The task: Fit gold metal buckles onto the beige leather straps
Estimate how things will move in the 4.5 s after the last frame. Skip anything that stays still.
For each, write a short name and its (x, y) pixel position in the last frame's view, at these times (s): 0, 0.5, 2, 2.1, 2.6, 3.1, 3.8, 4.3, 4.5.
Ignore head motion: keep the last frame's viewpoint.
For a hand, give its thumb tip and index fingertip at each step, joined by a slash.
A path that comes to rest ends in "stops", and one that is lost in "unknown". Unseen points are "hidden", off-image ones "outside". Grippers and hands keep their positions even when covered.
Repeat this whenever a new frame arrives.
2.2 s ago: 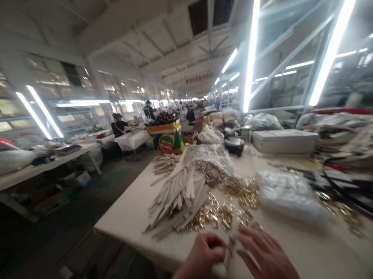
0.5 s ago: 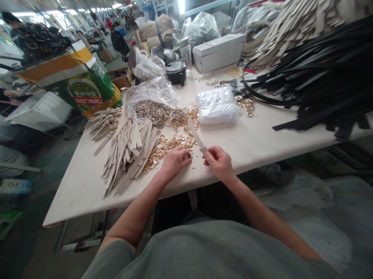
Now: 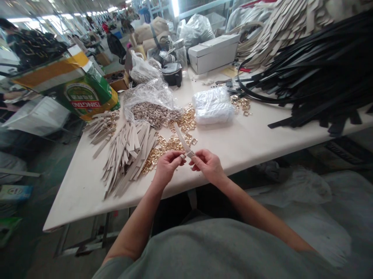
beige leather strap: (186, 146) (176, 148) (181, 155) (181, 155) (178, 157) (179, 157) (179, 159) (179, 154) (174, 159)
gold metal buckle: (184, 157) (179, 159) (186, 163) (187, 163) (186, 163) (187, 163) (186, 164) (186, 162) (188, 165)
left hand: (184, 157)/(184, 155) (180, 160)/(178, 156) (187, 166)/(184, 163) (187, 166)/(185, 163) (186, 165)/(185, 161) (187, 165)/(186, 162) (187, 167)/(185, 164) (186, 167)/(187, 163) (184, 166)/(182, 160)
right hand: (191, 157)/(193, 159) (183, 162)/(186, 163) (189, 163)/(193, 167) (190, 163)/(193, 167) (187, 163)/(192, 166) (189, 165)/(192, 167) (188, 164)/(184, 166) (186, 162)/(186, 163) (186, 163)/(188, 164)

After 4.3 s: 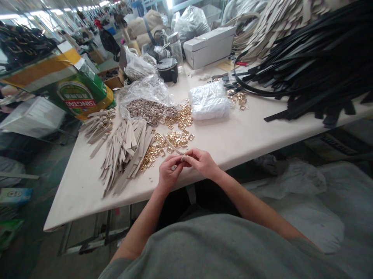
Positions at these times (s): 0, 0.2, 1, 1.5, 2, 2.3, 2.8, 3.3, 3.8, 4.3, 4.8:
beige leather strap: (177, 150) (171, 156) (169, 158) (168, 155) (169, 154) (169, 159) (79, 140) hidden hidden hidden hidden
left hand: (184, 163)/(184, 159) (181, 162)/(180, 157) (178, 156)/(181, 153) (177, 157)/(181, 155) (181, 158)/(182, 156) (175, 160)/(178, 159) (84, 136)/(87, 139) unknown

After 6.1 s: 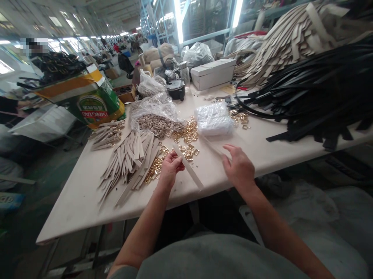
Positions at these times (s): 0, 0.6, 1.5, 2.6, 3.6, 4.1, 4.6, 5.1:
beige leather strap: (187, 166) (190, 172) (190, 174) (195, 181) (232, 175) (232, 175) (208, 170) (211, 174)
small beige leather keeper loop: hidden hidden hidden hidden hidden (166, 145) (184, 161) (189, 171)
left hand: (184, 157)/(179, 155) (178, 166)/(176, 163) (187, 176)/(189, 173) (185, 178)/(186, 183) (166, 138)/(166, 137) (169, 144)/(167, 140) (183, 160)/(178, 161) (189, 172)/(186, 168)
right hand: (221, 156)/(219, 150) (199, 174)/(196, 174) (190, 176)/(191, 179) (190, 181)/(189, 182) (210, 164)/(211, 168) (209, 164)/(209, 166) (191, 164)/(190, 167) (194, 172)/(193, 176)

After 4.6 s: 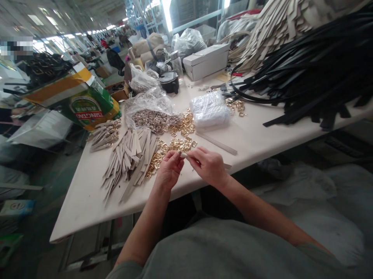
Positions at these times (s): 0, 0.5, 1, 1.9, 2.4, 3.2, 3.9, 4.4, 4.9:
beige leather strap: (206, 160) (209, 164) (199, 180) (191, 181) (201, 169) (186, 169) (189, 163) stops
small beige leather keeper loop: (181, 154) (187, 163) (186, 179) (191, 181) hidden hidden hidden hidden hidden
gold metal buckle: hidden hidden hidden hidden (164, 155) (176, 161) (184, 161) (188, 163) (185, 163)
left hand: (180, 153)/(176, 154) (187, 164)/(184, 160) (187, 184)/(183, 180) (182, 179)/(180, 181) (167, 160)/(169, 161) (178, 161)/(178, 158) (186, 163)/(184, 157) (189, 162)/(186, 161) (184, 162)/(180, 163)
right hand: (188, 156)/(188, 159) (192, 164)/(192, 167) (191, 180)/(191, 185) (193, 181)/(196, 186) (196, 168)/(197, 173) (183, 168)/(184, 173) (186, 166)/(186, 170) (187, 167)/(194, 174) (187, 167)/(193, 174)

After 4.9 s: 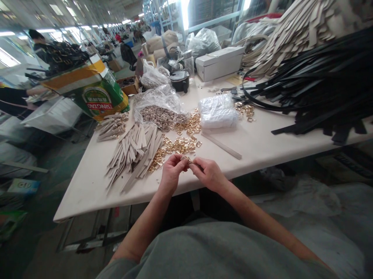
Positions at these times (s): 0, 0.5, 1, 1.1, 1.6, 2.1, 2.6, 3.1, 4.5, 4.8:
beige leather strap: (194, 164) (191, 163) (193, 163) (193, 166) (200, 167) (191, 154) (195, 142) (195, 140) (184, 144) (184, 144)
gold metal buckle: (188, 161) (189, 162) (191, 162) (190, 166) (189, 171) (187, 159) (193, 155) (202, 153) hidden hidden
gold metal buckle: hidden hidden hidden hidden hidden hidden hidden (176, 142) (184, 157) (187, 156)
left hand: (188, 159)/(184, 160) (188, 161)/(186, 162) (179, 156)/(182, 161) (183, 160)/(183, 163) (188, 173)/(189, 172) (188, 162)/(186, 159) (196, 163)/(197, 162) (176, 145)/(176, 142) (187, 156)/(184, 154) (186, 156)/(184, 154)
right hand: (190, 165)/(196, 173) (190, 165)/(192, 173) (190, 165)/(195, 173) (190, 167)/(197, 176) (190, 170)/(195, 171) (190, 166)/(191, 163) (190, 159)/(187, 159) (201, 155)/(199, 160) (188, 159)/(189, 164) (189, 160)/(191, 166)

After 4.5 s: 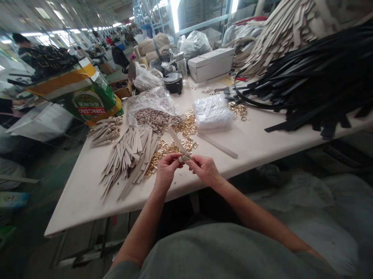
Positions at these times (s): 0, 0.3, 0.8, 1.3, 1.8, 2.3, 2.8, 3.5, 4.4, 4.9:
beige leather strap: (180, 146) (180, 146) (179, 151) (176, 152) (178, 150) (179, 149) (173, 159) (174, 161) (178, 159) (159, 160)
gold metal buckle: (181, 159) (184, 158) (187, 162) (188, 163) (189, 164) (188, 162) (189, 166) (192, 163) (193, 163) (179, 161)
left hand: (183, 158)/(181, 156) (182, 158)/(181, 156) (186, 164)/(187, 161) (186, 166)/(188, 163) (188, 166)/(190, 163) (187, 166)/(188, 162) (189, 169)/(191, 164) (185, 162)/(186, 158) (188, 160)/(188, 157) (164, 159)/(164, 157)
right hand: (185, 161)/(186, 166) (186, 162)/(189, 168) (188, 164)/(191, 171) (188, 164)/(191, 169) (190, 166)/(185, 168) (188, 165)/(185, 166) (188, 169)/(188, 171) (191, 164)/(191, 170) (190, 164)/(191, 168) (194, 162)/(191, 156)

